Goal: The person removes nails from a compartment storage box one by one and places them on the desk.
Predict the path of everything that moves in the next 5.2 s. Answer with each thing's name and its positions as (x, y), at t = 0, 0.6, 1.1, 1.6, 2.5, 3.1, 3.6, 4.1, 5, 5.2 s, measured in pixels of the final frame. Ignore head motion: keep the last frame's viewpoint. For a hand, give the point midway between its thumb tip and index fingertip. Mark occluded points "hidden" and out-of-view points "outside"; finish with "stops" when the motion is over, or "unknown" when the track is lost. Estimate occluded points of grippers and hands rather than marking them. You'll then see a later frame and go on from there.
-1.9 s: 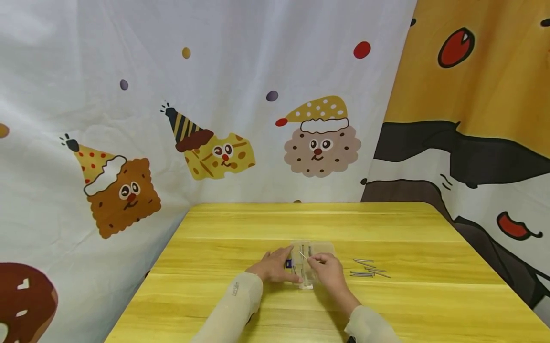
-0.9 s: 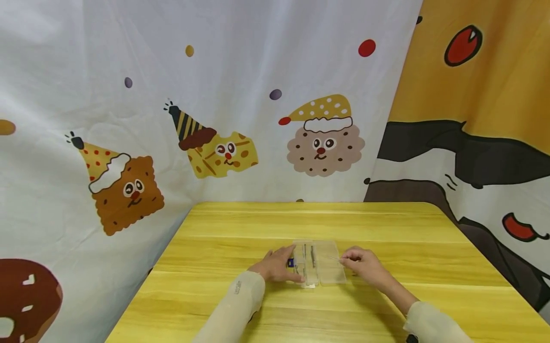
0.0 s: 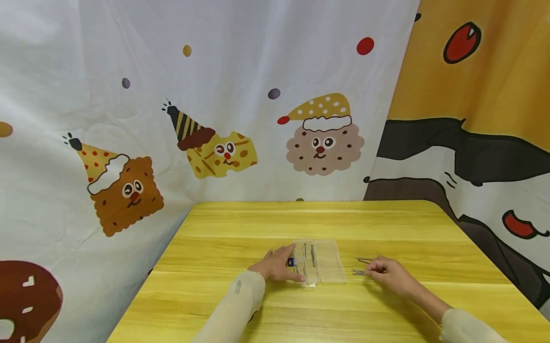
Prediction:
right hand: (368, 275) (371, 281) (372, 279) (372, 276) (358, 251) (342, 240) (328, 239) (317, 243) (313, 251) (312, 254)

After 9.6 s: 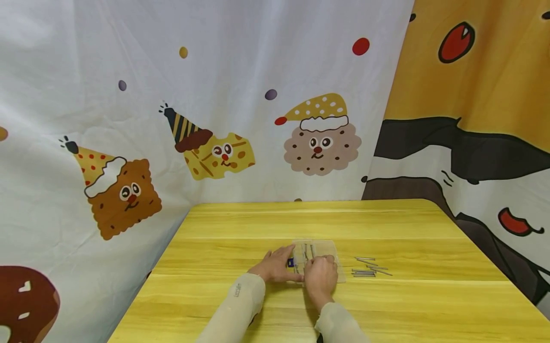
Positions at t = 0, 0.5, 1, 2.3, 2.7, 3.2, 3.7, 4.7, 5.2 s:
silver nail: (304, 257) (306, 253) (305, 255) (323, 253) (332, 255) (344, 257) (357, 266) (382, 273) (386, 278)
right hand: (312, 264) (315, 260) (311, 258) (331, 259) (340, 261) (353, 262) (365, 270) (391, 279) (397, 281)

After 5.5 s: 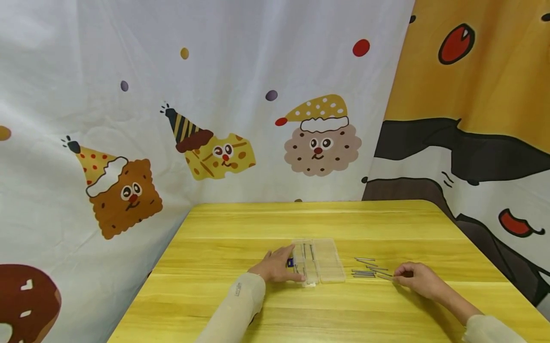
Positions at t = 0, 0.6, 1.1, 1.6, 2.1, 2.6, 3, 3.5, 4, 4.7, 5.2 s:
right hand: (396, 281) (396, 279) (386, 266) (367, 252) (347, 239) (327, 236) (318, 240) (313, 246) (311, 248) (310, 253) (309, 254)

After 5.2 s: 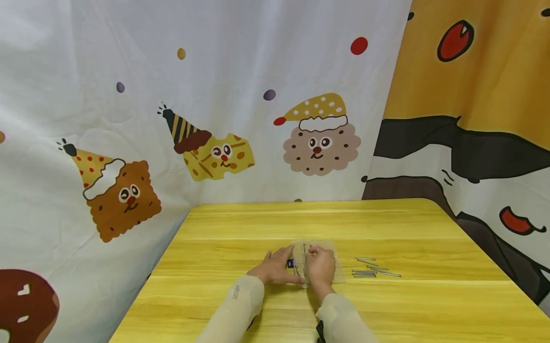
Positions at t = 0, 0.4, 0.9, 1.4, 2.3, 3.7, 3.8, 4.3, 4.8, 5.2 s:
silver nail: hidden hidden hidden (305, 253) (305, 251) (309, 247) (315, 248) (341, 253) (353, 266) (359, 276)
right hand: (309, 254) (309, 254) (309, 255) (308, 254) (310, 256) (315, 250) (319, 251) (346, 255) (361, 269) (367, 277)

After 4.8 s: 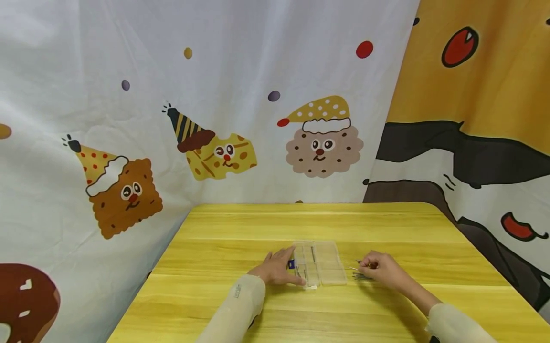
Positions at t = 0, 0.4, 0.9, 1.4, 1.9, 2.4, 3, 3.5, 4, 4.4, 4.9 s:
silver nail: (355, 269) (360, 279) (363, 282) stops
right hand: (362, 271) (369, 280) (371, 284) (371, 281) (364, 270) (345, 253) (332, 249) (317, 252) (312, 255) stops

